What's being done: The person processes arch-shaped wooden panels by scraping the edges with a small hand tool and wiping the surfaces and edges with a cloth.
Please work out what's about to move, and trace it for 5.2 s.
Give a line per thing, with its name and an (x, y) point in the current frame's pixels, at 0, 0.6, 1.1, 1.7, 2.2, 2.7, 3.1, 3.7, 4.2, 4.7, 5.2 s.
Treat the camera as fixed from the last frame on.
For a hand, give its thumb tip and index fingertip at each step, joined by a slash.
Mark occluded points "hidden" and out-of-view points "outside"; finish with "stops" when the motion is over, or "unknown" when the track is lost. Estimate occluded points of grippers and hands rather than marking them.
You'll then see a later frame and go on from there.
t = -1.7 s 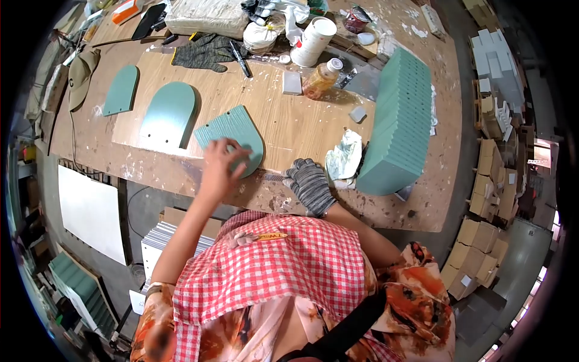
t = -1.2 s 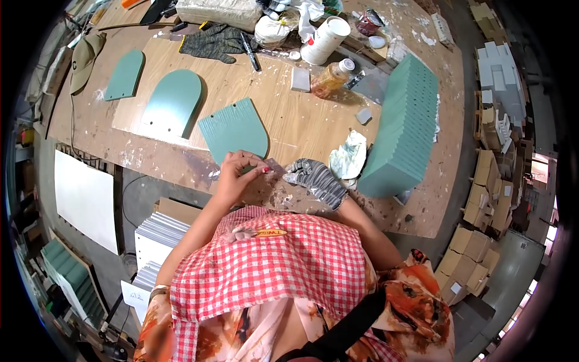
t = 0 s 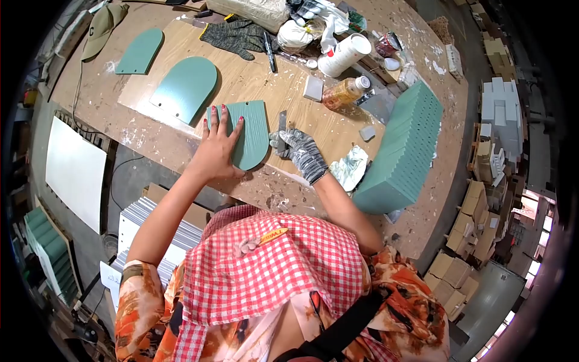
green arch-shaped wooden panel: (239, 133) (237, 133) (237, 134) (237, 133) (241, 130) (246, 132) (249, 131) (250, 130) (253, 131) stops
flat metal scraper blade: (282, 124) (279, 110) (270, 107) (263, 142) (283, 133) (282, 113) (276, 117) (278, 147) (286, 140) (281, 156) (289, 148)
left hand: (243, 173)/(240, 118) (244, 162)/(241, 133) (237, 163)/(240, 133) (249, 167)/(242, 131) (253, 168)/(246, 127) (253, 169)/(253, 137) (254, 165)/(254, 137) (254, 164)/(254, 137) (252, 164)/(255, 139) (252, 165)/(260, 141) (250, 165)/(258, 143)
right hand: (282, 133)/(275, 135) (280, 120)/(279, 118) (275, 110)/(271, 103) (275, 148)/(269, 140) (281, 146)/(282, 139) (289, 120)/(289, 117) (286, 122)/(283, 119) (284, 158)/(282, 151) (293, 147)/(293, 147) (287, 167)/(285, 158) (293, 158)/(294, 155)

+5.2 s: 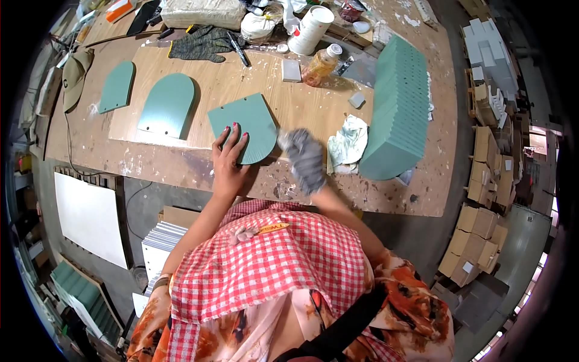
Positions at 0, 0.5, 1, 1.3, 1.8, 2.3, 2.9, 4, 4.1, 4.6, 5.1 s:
green arch-shaped wooden panel: (243, 128) (242, 129) (243, 129) (243, 128) (245, 127) (244, 125) (243, 126) (238, 128) (237, 129) (234, 132) (258, 99)
flat metal scraper blade: (279, 134) (266, 106) (274, 132) (266, 152) (278, 138) (279, 113) (273, 119) (261, 82) (263, 82) (263, 82) hidden
stained white wiping cloth: (347, 143) (347, 143) (347, 143) (347, 143) (347, 143) (347, 143) (347, 143) (347, 143) (347, 143) (344, 133) (313, 84)
left hand: (246, 162)/(246, 138) (245, 158)/(245, 137) (245, 157)/(246, 135) (246, 157)/(246, 135) (248, 155)/(247, 134) (247, 154)/(246, 134) (246, 152)/(246, 133) (234, 161)/(235, 131) (229, 163)/(232, 131) (209, 144)/(200, 136) (218, 113)/(219, 100)
right hand: (285, 143)/(285, 140) (275, 109)/(273, 107) (285, 137)/(281, 133) (275, 162)/(270, 153) (284, 145)/(282, 140) (289, 120)/(289, 118) (283, 121)/(280, 119) (262, 86)/(268, 77) (288, 98)/(299, 79) (344, 133)/(343, 128) (305, 109)/(304, 90)

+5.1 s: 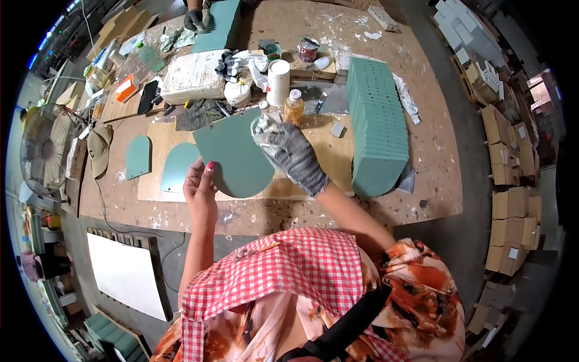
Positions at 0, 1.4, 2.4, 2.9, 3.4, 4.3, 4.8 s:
green arch-shaped wooden panel: (235, 153) (238, 110) (259, 123) (260, 126) (263, 132) (269, 144) (267, 145)
stained white wiping cloth: (266, 131) (324, 110) (322, 133) (331, 147) (302, 102) (297, 102) (305, 64)
left hand: (209, 168)/(209, 159) (218, 123)/(222, 116) (234, 127)/(244, 121) (233, 131)/(242, 128) (242, 135)/(254, 132) (249, 140)/(261, 138) (242, 138)/(244, 131)
right hand: (269, 152)/(263, 137) (302, 136)/(302, 120) (294, 146)/(308, 130) (309, 135)/(310, 138) (291, 159)/(289, 140) (295, 150)/(295, 133) (310, 106)/(310, 74)

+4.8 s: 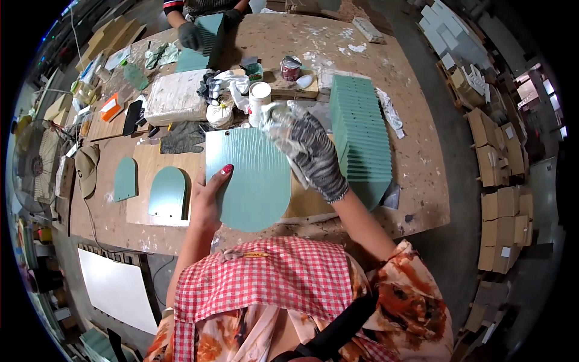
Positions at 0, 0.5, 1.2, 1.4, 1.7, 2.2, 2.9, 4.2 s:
green arch-shaped wooden panel: (248, 177) (243, 170) (225, 150) (197, 132) (225, 150) (230, 153) (252, 193) (252, 210)
stained white wiping cloth: (276, 120) (281, 124) (263, 195) (263, 200) (296, 197) (301, 201) (312, 198) (296, 202)
left hand: (224, 173)/(226, 163) (220, 168)/(221, 158) (196, 159)/(206, 154) (172, 159)/(179, 147) (194, 170)/(198, 157) (199, 169)/(202, 158) (169, 172)/(193, 160) (230, 180)/(235, 182)
right hand: (289, 142)/(289, 107) (277, 151)/(282, 141) (267, 210)/(269, 200) (268, 206)/(267, 200) (281, 170)/(279, 164) (288, 167)/(283, 167) (293, 180)/(290, 169) (283, 172)/(281, 181)

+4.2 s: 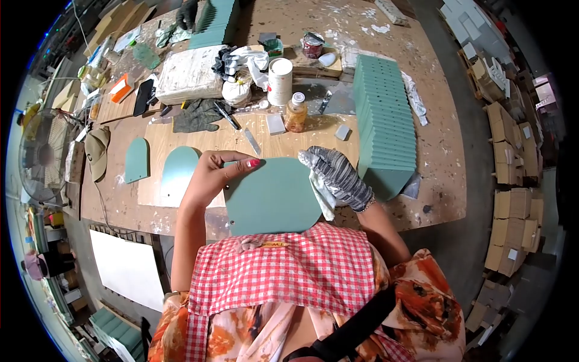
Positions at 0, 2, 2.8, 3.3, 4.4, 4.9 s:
green arch-shaped wooden panel: (272, 195) (282, 187) (256, 197) (268, 194) (268, 197) (259, 187)
stained white wiping cloth: (320, 188) (326, 154) (308, 182) stops
small gray sanding sponge: (343, 132) (343, 132) (308, 138) (283, 144) (263, 159) (299, 152)
left hand: (250, 162)/(254, 165) (261, 190)/(267, 187) (227, 193)/(237, 192) (248, 194)/(251, 189) (253, 195)/(253, 188) (237, 188)/(239, 181)
right hand: (308, 155)/(304, 165) (322, 141)/(317, 131) (329, 133)/(339, 123) (292, 149)/(291, 134) (274, 167)/(264, 156) (307, 160)/(301, 149)

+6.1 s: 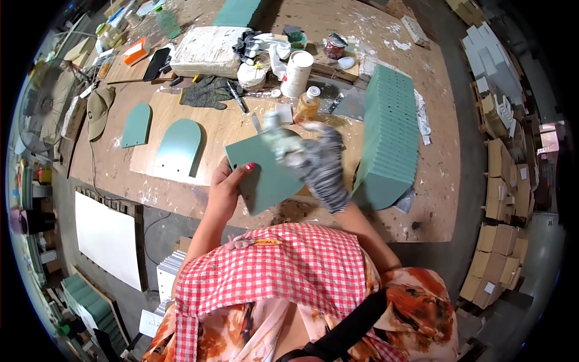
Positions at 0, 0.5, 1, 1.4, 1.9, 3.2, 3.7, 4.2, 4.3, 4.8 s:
green arch-shaped wooden panel: (266, 172) (263, 179) (260, 176) (264, 173) (271, 175) (263, 188) (271, 162) (259, 167) (256, 160) (276, 162)
stained white wiping cloth: (281, 142) (288, 137) (275, 157) (335, 158) (329, 176) (307, 180) (237, 156) (309, 150) (317, 160) (318, 164)
left hand: (247, 165)/(249, 154) (241, 182)/(244, 162) (234, 164)/(241, 159) (224, 158)/(237, 158) (230, 158)/(239, 157) (235, 169)/(244, 168) (246, 188)/(249, 169) (236, 187)/(240, 176) (235, 183)/(239, 171) (238, 168)/(245, 161)
right hand: (293, 156)/(303, 132) (282, 141)/(294, 136) (283, 148)/(282, 124) (337, 144)/(324, 138) (317, 165)/(309, 155) (307, 166)/(302, 160) (246, 178)/(236, 152) (307, 149)/(305, 132) (316, 157)/(316, 143) (314, 155)/(314, 148)

